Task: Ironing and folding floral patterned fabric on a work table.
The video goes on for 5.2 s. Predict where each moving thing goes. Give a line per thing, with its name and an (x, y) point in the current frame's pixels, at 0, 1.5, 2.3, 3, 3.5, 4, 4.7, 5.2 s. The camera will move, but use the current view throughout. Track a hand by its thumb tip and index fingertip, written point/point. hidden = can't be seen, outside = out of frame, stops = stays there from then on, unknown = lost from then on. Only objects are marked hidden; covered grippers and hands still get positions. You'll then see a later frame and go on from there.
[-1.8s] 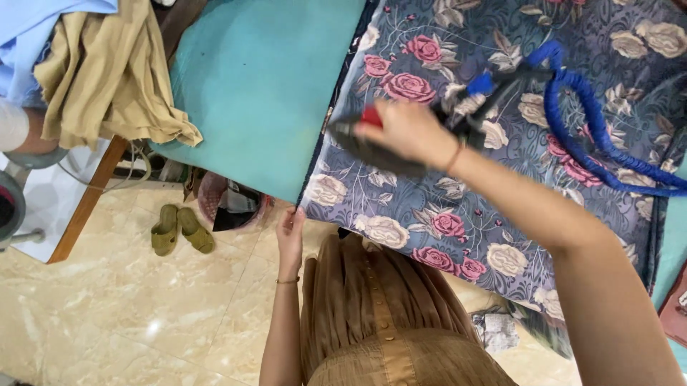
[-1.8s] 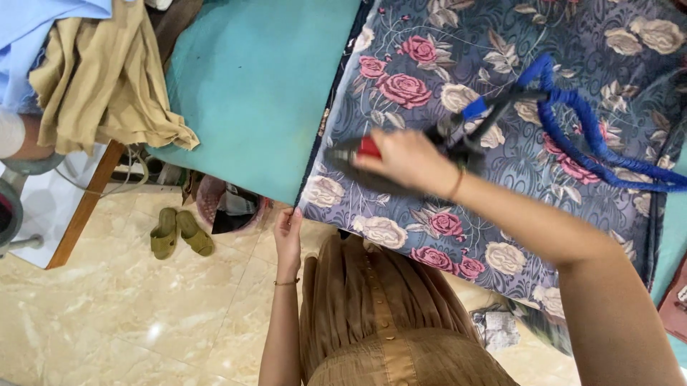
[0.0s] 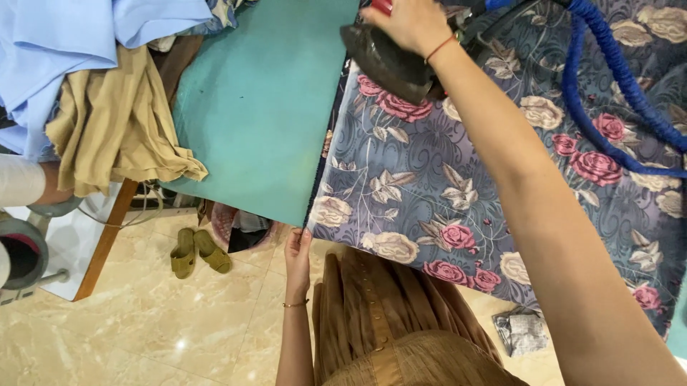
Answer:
steam iron with red handle and blue hose: hidden (510, 87) (539, 189) (624, 268) outside outside stops
blue floral fabric: (494, 150) (531, 159) (531, 159) (531, 159) (531, 159) (531, 159) (526, 167) (503, 162)
left hand: (307, 231)/(310, 234) (460, 234)/(453, 222) (445, 228)/(441, 218) (444, 223)/(439, 211) (444, 222)/(440, 210) (444, 224)/(437, 209) (372, 187)/(366, 179) (320, 163)/(308, 167)

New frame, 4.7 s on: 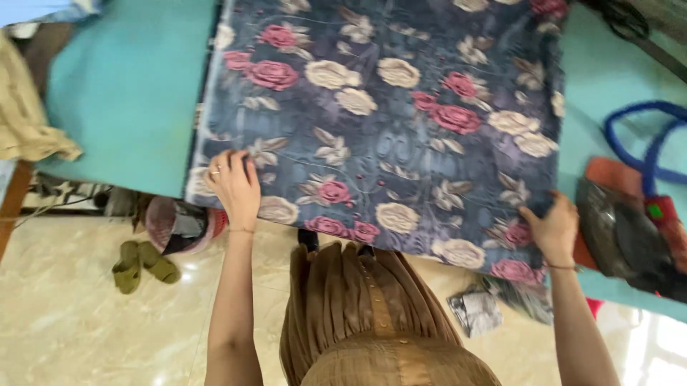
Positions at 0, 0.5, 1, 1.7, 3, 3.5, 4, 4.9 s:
blue floral fabric: (381, 129) (382, 130) (363, 125) (297, 158) outside (329, 81) (332, 83) (331, 94)
left hand: (251, 162)/(244, 154) (208, 144)/(200, 150) (207, 147)/(193, 144) outside outside (120, 138)/(129, 140) (130, 136)/(133, 135) (131, 163)/(137, 166)
right hand: (520, 210)/(552, 192) (545, 217)/(561, 222) (557, 214)/(559, 217) unknown

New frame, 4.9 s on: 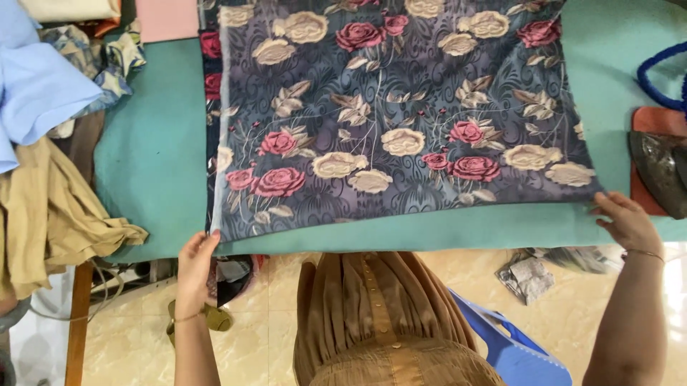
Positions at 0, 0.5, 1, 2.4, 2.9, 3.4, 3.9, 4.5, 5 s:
blue floral fabric: (392, 118) (382, 141) (385, 140) (406, 132) (384, 120) (392, 123) (396, 119) (380, 127) (368, 110)
left hand: (216, 234)/(219, 235) (203, 244)/(203, 240) (303, 229)/(289, 214) (256, 55)/(257, 40) (218, 27)/(212, 18) (204, 45)/(197, 44) (210, 28)/(204, 36) (205, 19)/outside (239, 139)/(210, 127)
right hand: (599, 193)/(600, 194) (594, 203)/(593, 207) (585, 177)/(594, 170) (586, 46)/(595, 39) (598, 16)/(603, 8) (580, 37)/(586, 26) (584, 31)/(589, 30) (595, 26)/(601, 23) (559, 102)/(583, 84)

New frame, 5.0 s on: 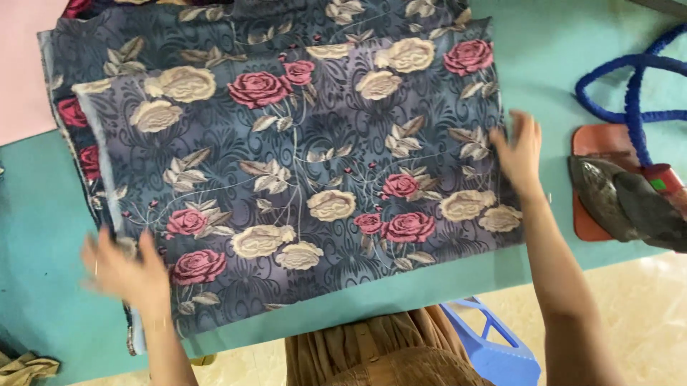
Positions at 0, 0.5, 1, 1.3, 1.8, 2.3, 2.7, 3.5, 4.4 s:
steam iron with red handle and blue hose: (633, 204) (633, 204) (633, 204) (633, 204) (633, 204) (633, 204) (665, 199) (441, 234) (399, 167)
blue floral fabric: (295, 166) (309, 155) (319, 183) (328, 186) (335, 188) stops
left hand: (145, 238)/(103, 236) (145, 298)/(136, 306) (144, 346)/(145, 342) (175, 347)/(171, 342) (381, 221)/(361, 195) (403, 205)/(384, 176) (438, 248)/(423, 218) (408, 275)/(400, 253) (411, 275)/(398, 257)
right hand: (494, 134)/(515, 114) (524, 214)/(520, 210) (562, 224)/(552, 219) (537, 234)/(535, 233) (418, 197)/(421, 170) (596, 160)/(641, 127) (661, 186)/outside (410, 230)/(420, 195) (357, 144)/(384, 121)

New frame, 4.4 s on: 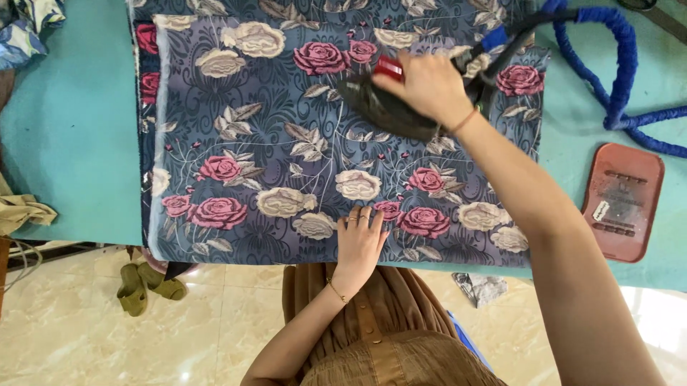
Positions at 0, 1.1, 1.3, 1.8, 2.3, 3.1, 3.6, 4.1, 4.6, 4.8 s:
steam iron with red handle and blue hose: (408, 102) (440, 97) (420, 160) (356, 138) (344, 111) (294, 88) (277, 125) (201, 172) (175, 108) (165, 114)
left hand: (387, 233)/(380, 212) (384, 237)/(377, 211) (374, 227)/(366, 209) (341, 226)/(329, 212) (318, 207)/(304, 194) (262, 209)/(240, 192) (335, 256)/(329, 219) (275, 224)/(265, 212) (235, 215)/(194, 196) (233, 214)/(191, 196)
right hand: (375, 82)/(406, 71) (407, 75)/(434, 63) (395, 157)/(420, 138) (329, 129)/(361, 113) (331, 96)/(364, 79) (297, 66)/(334, 51) (286, 115)/(320, 99) (211, 167)/(240, 141) (175, 76)/(217, 60) (179, 94)/(220, 73)

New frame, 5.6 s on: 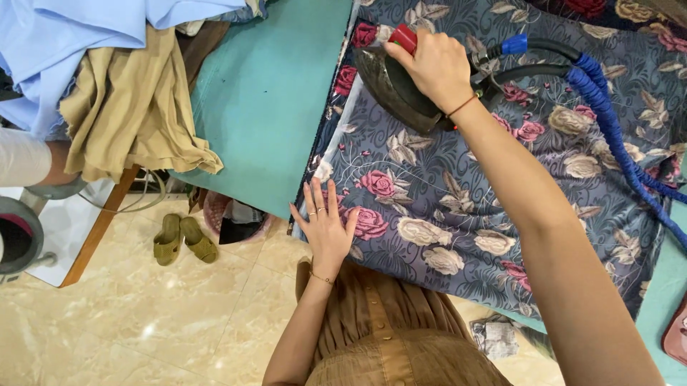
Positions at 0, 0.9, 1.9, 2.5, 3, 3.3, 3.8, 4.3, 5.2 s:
steam iron with red handle and blue hose: (416, 81) (394, 153) (462, 181) (507, 187) (656, 310) outside outside (678, 352) (678, 352)
blue floral fabric: (488, 166) (488, 166) (488, 166) (488, 166) (488, 166) (472, 188) (465, 190) (470, 183) (472, 185)
left hand: (358, 208)/(328, 180) (356, 206)/(326, 186) (352, 208)/(324, 189) (353, 210)/(324, 189) (324, 190)/(309, 178) (313, 179)/(304, 170) (320, 140)/(310, 132) (324, 115)/(311, 109) (329, 117)/(312, 115)
right hand: (386, 51)/(421, 51) (354, 154)/(386, 138) (442, 168)/(474, 162) (494, 175)/(518, 160) (683, 292)/outside outside outside (634, 258)/(641, 261) (635, 257)/(643, 255)

